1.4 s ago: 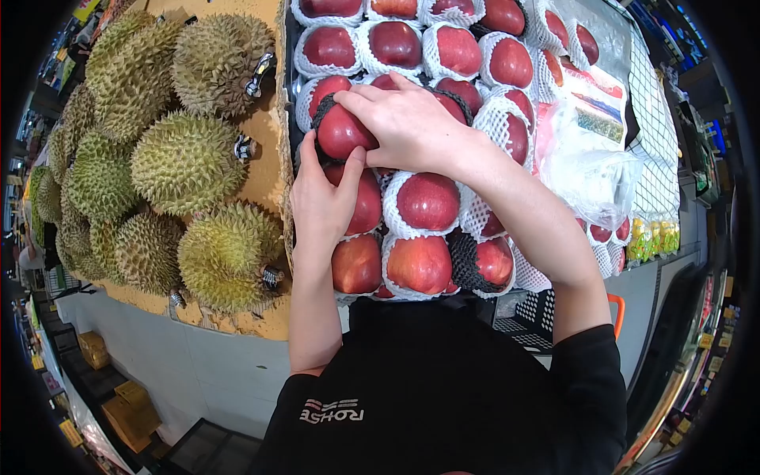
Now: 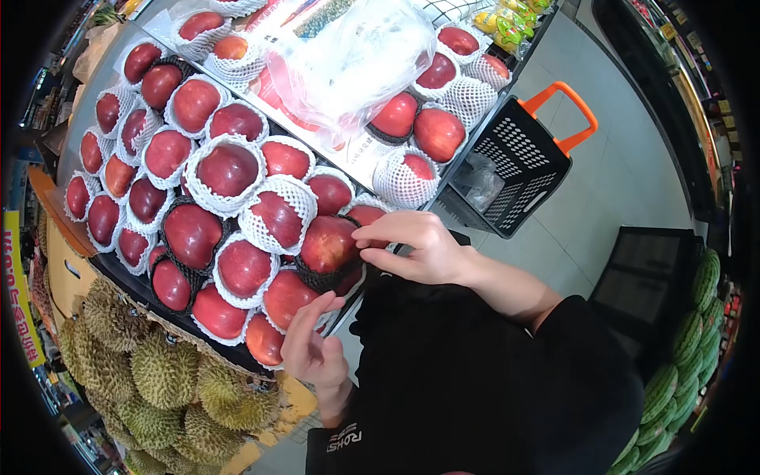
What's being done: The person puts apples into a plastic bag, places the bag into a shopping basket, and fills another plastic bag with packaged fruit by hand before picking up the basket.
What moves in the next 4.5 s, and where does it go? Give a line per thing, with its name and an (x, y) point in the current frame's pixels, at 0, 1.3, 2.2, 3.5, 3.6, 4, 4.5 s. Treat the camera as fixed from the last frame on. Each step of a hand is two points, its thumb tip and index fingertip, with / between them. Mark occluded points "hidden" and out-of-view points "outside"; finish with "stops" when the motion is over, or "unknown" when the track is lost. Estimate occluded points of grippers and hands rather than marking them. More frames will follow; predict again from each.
red apple in white foam net: (406, 177) (406, 177) (406, 177) (403, 170) (401, 170) (434, 140) (434, 108)
left hand: (332, 339)/(312, 298) (419, 154)/(405, 144) (431, 172)/(395, 153) (420, 187)/(394, 134) (423, 187)/(390, 135) (460, 121)/(391, 124) (399, 105)/(410, 86)
right hand: (369, 258)/(358, 237) (486, 111)/(481, 90) (462, 149)/(453, 132) (460, 131)/(451, 114) (463, 128)/(451, 110) (487, 109)/(438, 60) (473, 78)/(425, 45)

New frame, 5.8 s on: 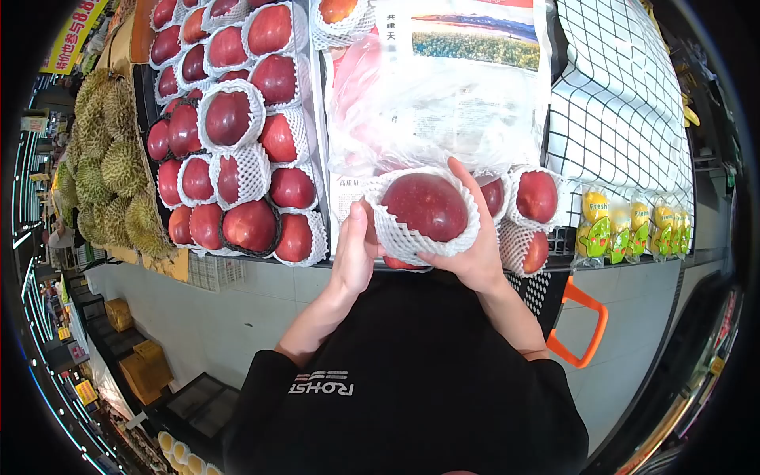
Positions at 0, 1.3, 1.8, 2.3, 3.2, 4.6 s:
red apple in white foam net: (423, 213) (416, 228) (418, 231) (381, 227) (346, 238) (356, 239)
left hand: (347, 197)/(386, 184) (394, 275)/(377, 188) (393, 274)/(377, 191) (355, 246)/(347, 192) (347, 240)/(331, 214) (360, 245)/(344, 222)
right hand: (411, 259)/(449, 162) (427, 288)/(453, 176) (424, 293)/(439, 191) (381, 278)/(397, 191) (368, 261)/(346, 214) (449, 196)/(451, 189)

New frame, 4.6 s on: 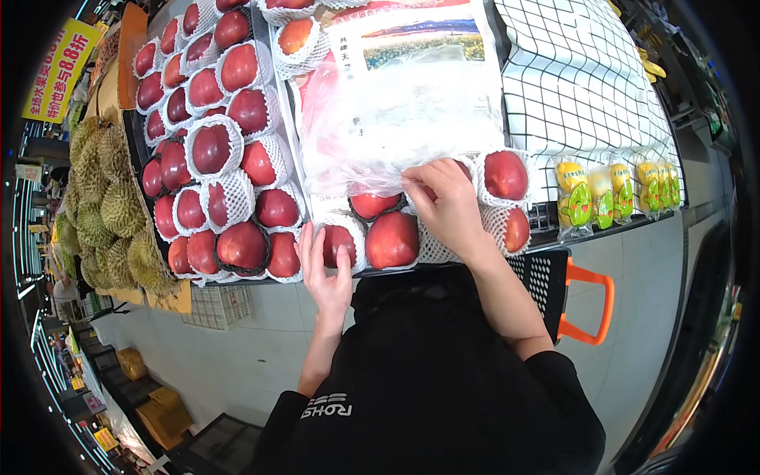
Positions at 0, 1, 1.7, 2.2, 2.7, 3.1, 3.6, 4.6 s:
large clear plastic bag: (398, 133) (396, 192) (391, 159) (342, 311) (372, 293) (392, 284) (397, 283) (378, 321)
left hand: (341, 249)/(323, 229) (327, 216)/(307, 182) (317, 302)/(330, 292) (295, 363)/(295, 366) (301, 348)/(301, 351) (320, 356)/(321, 353) (339, 300)/(315, 270) (300, 336)/(310, 351)
right hand: (410, 185)/(410, 178) (496, 199)/(493, 188) (434, 306)/(428, 304) (399, 353)/(440, 351) (437, 360)/(457, 341) (468, 359)/(478, 342) (441, 356)/(454, 331) (438, 352)/(443, 319)

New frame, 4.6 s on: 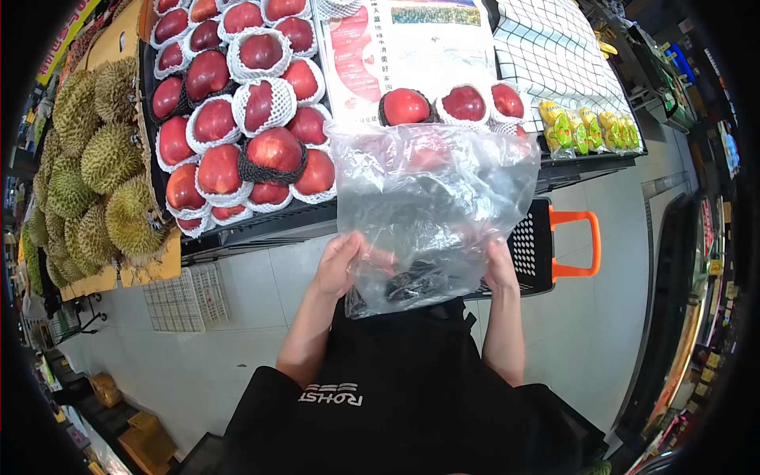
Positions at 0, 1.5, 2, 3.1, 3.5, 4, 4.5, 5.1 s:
large clear plastic bag: (430, 214) (429, 264) (440, 276) (490, 162) (458, 120) (452, 52) (431, 43) (420, 67)
left hand: (353, 234)/(363, 255) (338, 255)/(348, 266) (374, 294)/(358, 311) (364, 208)/(365, 199) (364, 86)/(339, 83) (366, 26)/(349, 2) (412, 39)/(401, 13) (388, 81)/(372, 69)
right hand: (488, 243)/(478, 222) (504, 300)/(512, 294) (489, 308)/(522, 310) (550, 145)/(563, 97) (509, 135)/(498, 120) (507, 50)/(497, 38) (466, 49)/(472, 31) (459, 70)/(455, 69)

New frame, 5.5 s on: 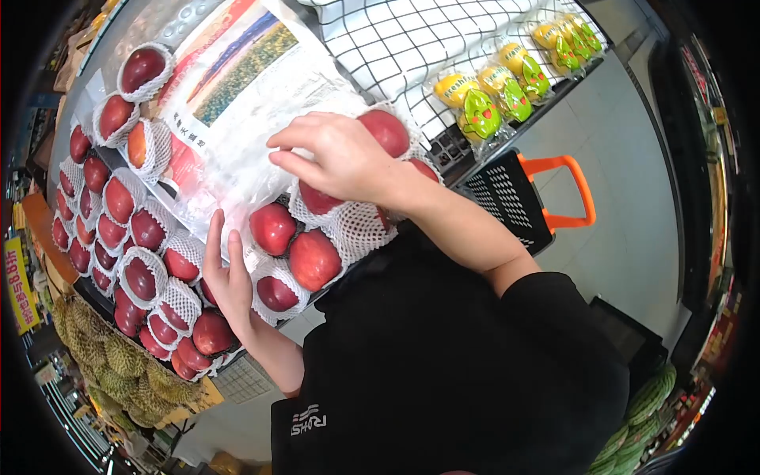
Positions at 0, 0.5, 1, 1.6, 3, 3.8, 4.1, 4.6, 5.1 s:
black shopping basket with orange handle: (505, 208) (505, 208) (505, 208) (505, 208) (515, 223) (550, 207) (557, 201) (577, 195) (600, 211)
left hand: (232, 234)/(218, 212) (278, 291)/(270, 268) (313, 351)/(311, 338) (344, 352)/(338, 333) (506, 306)/(494, 294) (533, 287)/(521, 274) (533, 285)/(523, 271) (539, 282)/(530, 267) (588, 259)/(591, 238)
right hand: (280, 159)/(280, 147) (314, 279)/(312, 271) (326, 346)/(325, 338) (363, 357)/(363, 346) (591, 204)/(592, 196) (625, 221)/(625, 221) (624, 233)/(624, 235) (602, 256)/(599, 259) (582, 263)/(577, 259)

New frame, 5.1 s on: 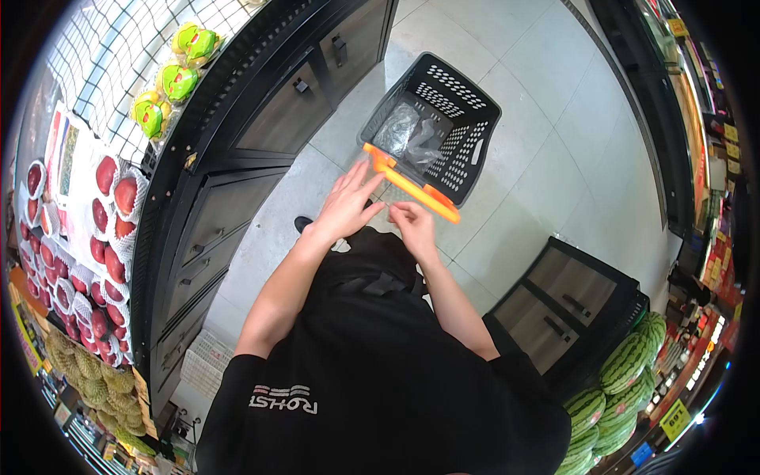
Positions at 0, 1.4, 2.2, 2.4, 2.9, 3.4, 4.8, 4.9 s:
black shopping basket with orange handle: (430, 131) (405, 130) (386, 74) (375, 63) (362, 66) (375, 59) (389, 46) (387, 42)
small clear plastic bag: (422, 142) (422, 142) (422, 142) (422, 142) (422, 142) (422, 142) (398, 43) (400, 26)
left hand: (381, 205)/(381, 173) (407, 245)/(386, 230) (381, 175)/(361, 167) (361, 158)/(344, 150) (338, 143)/(321, 146) (312, 107)/(308, 114) (311, 106)/(312, 108) (320, 104)/(317, 108)
right hand: (390, 211)/(392, 206) (428, 246)/(419, 238) (403, 195)/(396, 186) (387, 182)/(382, 172) (360, 197)/(351, 180) (376, 179)/(359, 168) (393, 104)/(389, 101) (396, 104)/(392, 98)

